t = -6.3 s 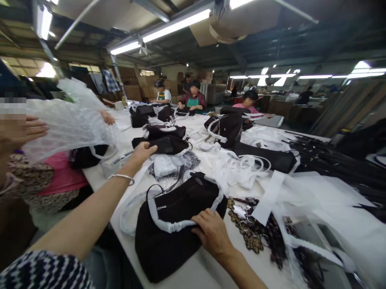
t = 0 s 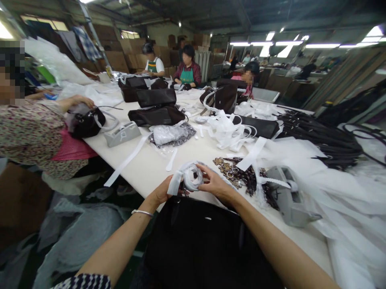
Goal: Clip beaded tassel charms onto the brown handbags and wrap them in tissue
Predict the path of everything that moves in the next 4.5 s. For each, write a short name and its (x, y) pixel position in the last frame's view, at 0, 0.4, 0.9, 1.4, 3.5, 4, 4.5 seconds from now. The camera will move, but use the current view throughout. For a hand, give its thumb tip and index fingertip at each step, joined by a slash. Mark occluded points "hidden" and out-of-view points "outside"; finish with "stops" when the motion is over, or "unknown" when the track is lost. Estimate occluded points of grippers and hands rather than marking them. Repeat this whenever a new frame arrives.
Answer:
dark brown handbag with wrapped handles: (202, 245) (203, 251) (206, 254) (205, 265) (197, 225) (195, 225) (193, 209)
coiled strap wrapped in white: (192, 177) (205, 189) (207, 187) hidden hidden hidden hidden
left hand: (187, 178)/(192, 180) (192, 186)/(194, 192) (187, 211)/(185, 210) (188, 208)/(187, 208) (187, 163)/(185, 169) (188, 183)/(180, 179) (186, 170)/(178, 167)
right hand: (199, 186)/(196, 165) (209, 191)/(210, 185) (207, 187)/(210, 184) (210, 223)/(205, 221) (199, 206)/(204, 208) (235, 205)/(239, 193) (245, 198)/(242, 193)

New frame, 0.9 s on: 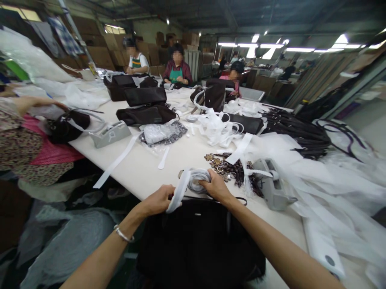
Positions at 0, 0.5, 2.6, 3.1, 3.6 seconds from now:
dark brown handbag with wrapped handles: (198, 241) (197, 249) (190, 217) (188, 217) (186, 203)
left hand: (180, 203)/(178, 203) (180, 200)/(179, 200) (179, 159)/(176, 165) (180, 179)/(173, 175) (178, 166)/(170, 164)
right hand: (198, 181)/(201, 177) (200, 212)/(197, 211) (191, 199)/(196, 200) (224, 195)/(227, 184) (233, 189)/(231, 185)

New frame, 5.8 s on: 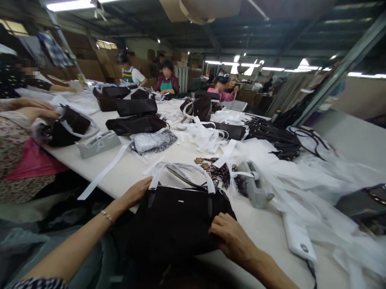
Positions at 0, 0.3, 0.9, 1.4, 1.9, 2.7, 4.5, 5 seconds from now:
dark brown handbag with wrapped handles: (178, 223) (177, 221) (177, 214) (186, 218) (182, 215) (184, 218) stops
narrow clear plastic sleeve: hidden hidden hidden (235, 177) (234, 178) (238, 189) (236, 181) (236, 181)
left hand: (153, 187)/(157, 182) (147, 186)/(150, 180) (170, 192)/(172, 188) (189, 206)/(186, 208) (199, 202)/(196, 207) (243, 178)/(245, 185) (217, 167)/(215, 164) (226, 147)/(225, 142)
right hand: (214, 238)/(214, 239) (203, 240)/(206, 225) (206, 233)/(203, 218) (239, 193)/(234, 194) (235, 182)/(236, 183) (240, 189)/(239, 194) (266, 213)/(260, 209) (262, 202)/(260, 196)

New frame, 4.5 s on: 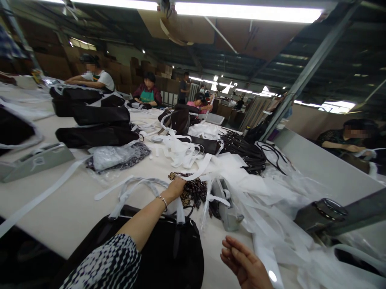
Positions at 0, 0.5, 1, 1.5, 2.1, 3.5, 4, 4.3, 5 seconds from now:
beaded tassel charm with metal ring: hidden (189, 178) (173, 219) (154, 256) (166, 257) (167, 261) (172, 260) (177, 268) outside
left hand: (189, 186)/(188, 182) (194, 167)/(195, 160) (179, 204)/(184, 190) (146, 235)/(153, 217) (159, 241)/(166, 221) (170, 245)/(177, 225) (169, 244)/(176, 221) (173, 249)/(178, 219) (174, 241)/(180, 223)
right hand: (233, 246)/(228, 239) (228, 232)/(227, 223) (173, 232)/(177, 213) (159, 259)/(164, 243) (173, 262)/(175, 242) (177, 261)/(169, 251) (180, 260)/(177, 248) (178, 265)/(181, 239) (192, 280)/(188, 281)

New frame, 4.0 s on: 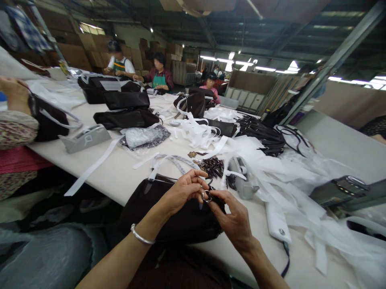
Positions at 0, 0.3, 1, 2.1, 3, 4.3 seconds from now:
dark brown handbag with wrapped handles: (169, 210) (169, 210) (169, 210) (170, 214) (166, 216) (193, 187)
beaded tassel charm with metal ring: (207, 199) (211, 204) (223, 220) (212, 208) (208, 207) (197, 211)
left hand: (205, 188)/(208, 176) (209, 190)/(209, 175) (209, 187)/(211, 178) (205, 187)/(200, 187) (203, 188)/(201, 188) (203, 203)/(199, 205)
right hand: (212, 201)/(209, 194) (211, 203)/(211, 190) (224, 209)/(219, 212) (210, 187)/(212, 194) (207, 187)/(210, 194) (194, 231)/(192, 225)

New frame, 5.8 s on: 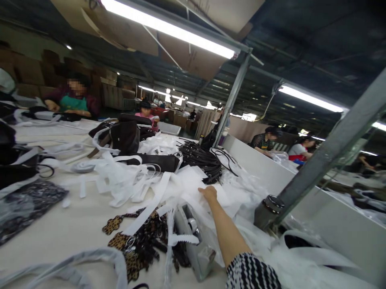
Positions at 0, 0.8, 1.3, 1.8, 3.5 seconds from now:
white tissue sheet: (214, 194) (223, 201) (239, 226) outside outside
right hand: (202, 187)/(205, 186) (232, 191)/(232, 192) unknown

